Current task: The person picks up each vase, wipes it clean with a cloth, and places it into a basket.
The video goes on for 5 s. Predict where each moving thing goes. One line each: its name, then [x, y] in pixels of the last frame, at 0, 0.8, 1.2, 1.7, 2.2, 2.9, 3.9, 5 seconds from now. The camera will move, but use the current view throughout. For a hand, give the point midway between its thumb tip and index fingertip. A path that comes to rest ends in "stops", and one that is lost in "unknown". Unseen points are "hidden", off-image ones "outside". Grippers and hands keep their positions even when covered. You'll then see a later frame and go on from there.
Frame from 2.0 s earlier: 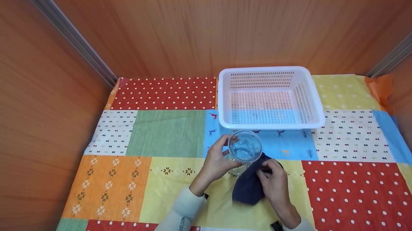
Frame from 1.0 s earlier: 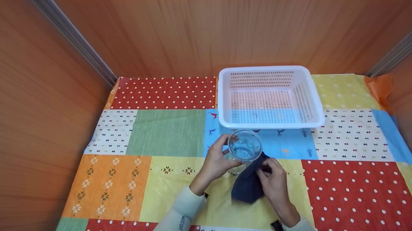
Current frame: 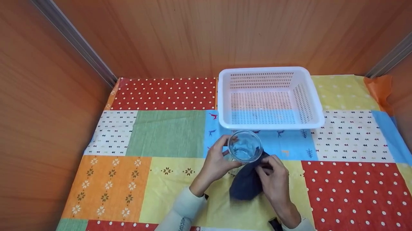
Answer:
right hand: [255, 165] [256, 169] [258, 173] [256, 170] [256, 163] [257, 171] [255, 165] [258, 174]

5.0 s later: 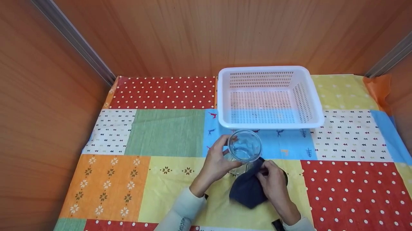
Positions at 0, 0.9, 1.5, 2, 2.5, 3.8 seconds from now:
dark navy cloth: [249, 186] [246, 178] [248, 182] stops
right hand: [257, 173] [255, 162] [256, 168] stops

